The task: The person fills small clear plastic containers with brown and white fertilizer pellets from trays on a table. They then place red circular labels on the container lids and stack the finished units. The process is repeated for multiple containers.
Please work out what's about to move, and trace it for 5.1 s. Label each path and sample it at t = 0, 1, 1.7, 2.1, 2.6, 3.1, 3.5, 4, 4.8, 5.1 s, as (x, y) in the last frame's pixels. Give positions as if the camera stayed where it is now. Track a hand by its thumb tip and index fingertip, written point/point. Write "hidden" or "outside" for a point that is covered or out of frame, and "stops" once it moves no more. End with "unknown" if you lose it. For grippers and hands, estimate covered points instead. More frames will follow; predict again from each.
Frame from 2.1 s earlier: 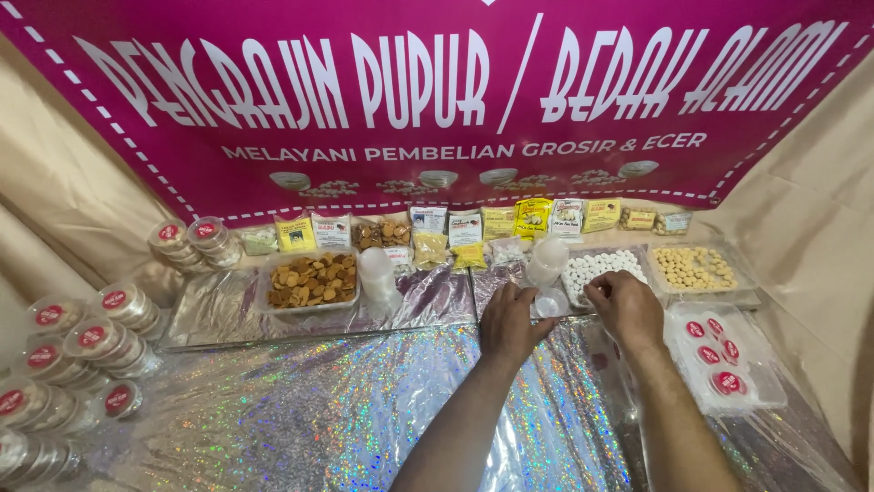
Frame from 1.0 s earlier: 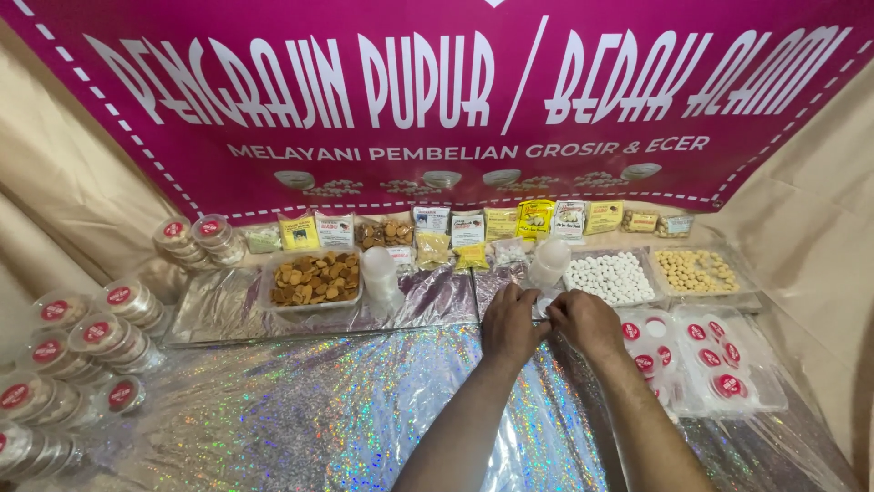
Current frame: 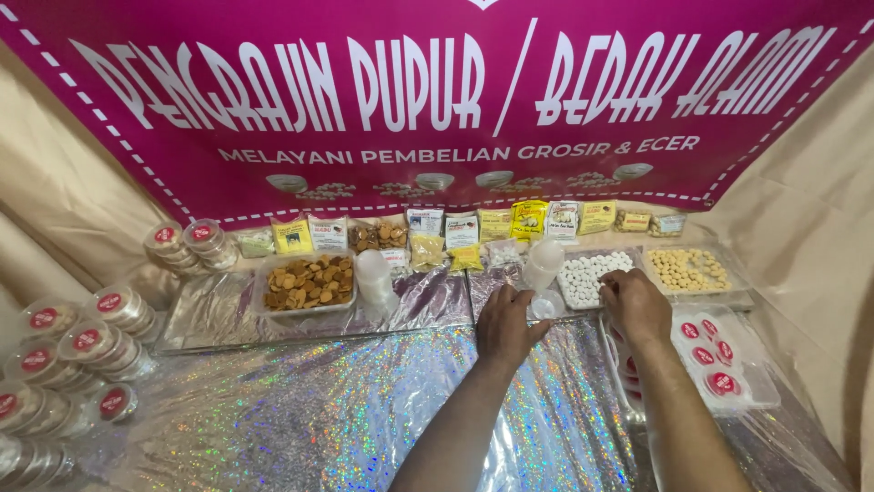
right hand: (601, 292)/(605, 282) (567, 293)/(574, 287) (537, 311)/(542, 316) (537, 312)/(541, 315) (538, 312)/(542, 313) (572, 295)/(577, 300) (607, 281)/(611, 277) (601, 283)/(610, 281) (544, 308)/(550, 302) (539, 310)/(543, 309)

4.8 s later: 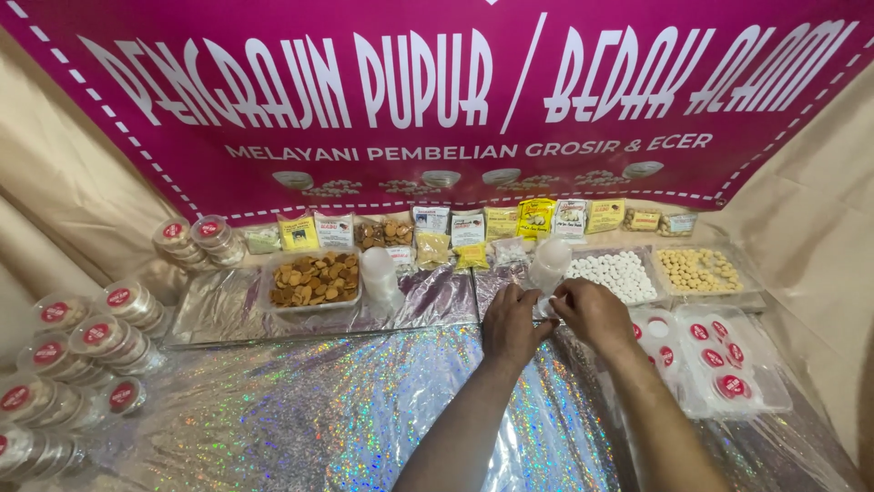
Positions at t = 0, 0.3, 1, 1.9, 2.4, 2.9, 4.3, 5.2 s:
right hand: (550, 307)/(556, 302) (545, 310)/(549, 308) (547, 312)/(546, 310) (606, 285)/(611, 277) (607, 290)/(611, 287) (611, 292)/(616, 291) (546, 305)/(551, 303) (545, 304)/(546, 304)

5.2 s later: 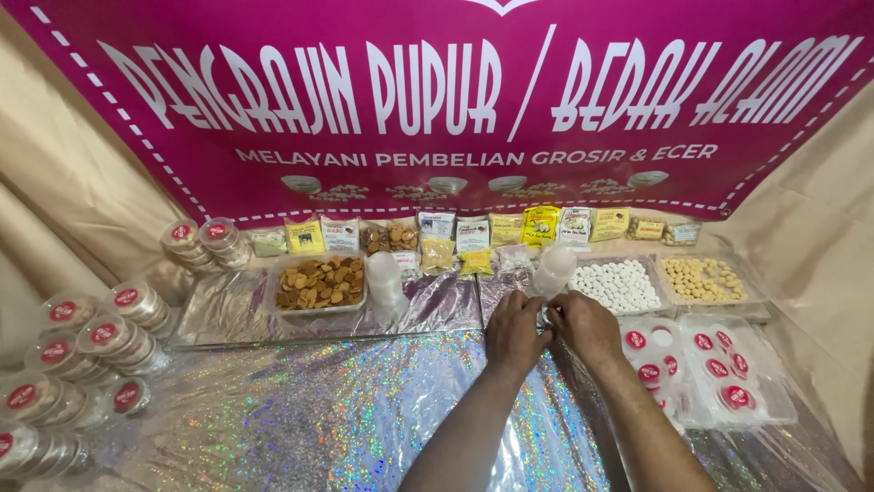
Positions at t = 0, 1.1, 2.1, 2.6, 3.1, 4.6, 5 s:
right hand: (549, 312)/(550, 311) (600, 297)/(602, 289) (592, 297)/(600, 297) (567, 324)/(567, 317) (573, 323)/(569, 314) (600, 300)/(598, 293) (596, 306)/(600, 300)

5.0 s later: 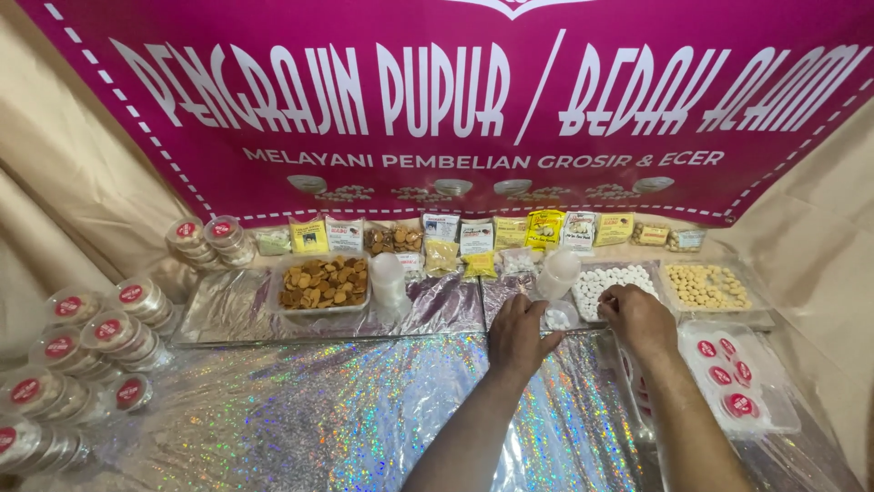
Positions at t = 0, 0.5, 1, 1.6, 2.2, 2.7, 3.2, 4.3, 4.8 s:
right hand: (599, 310)/(603, 304) (599, 315)/(603, 313) (600, 315)/(602, 314) (583, 316)/(588, 309) (573, 322)/(572, 322) (575, 323)/(572, 325) (575, 322)/(572, 325) (607, 297)/(610, 290) (606, 298)/(613, 292)

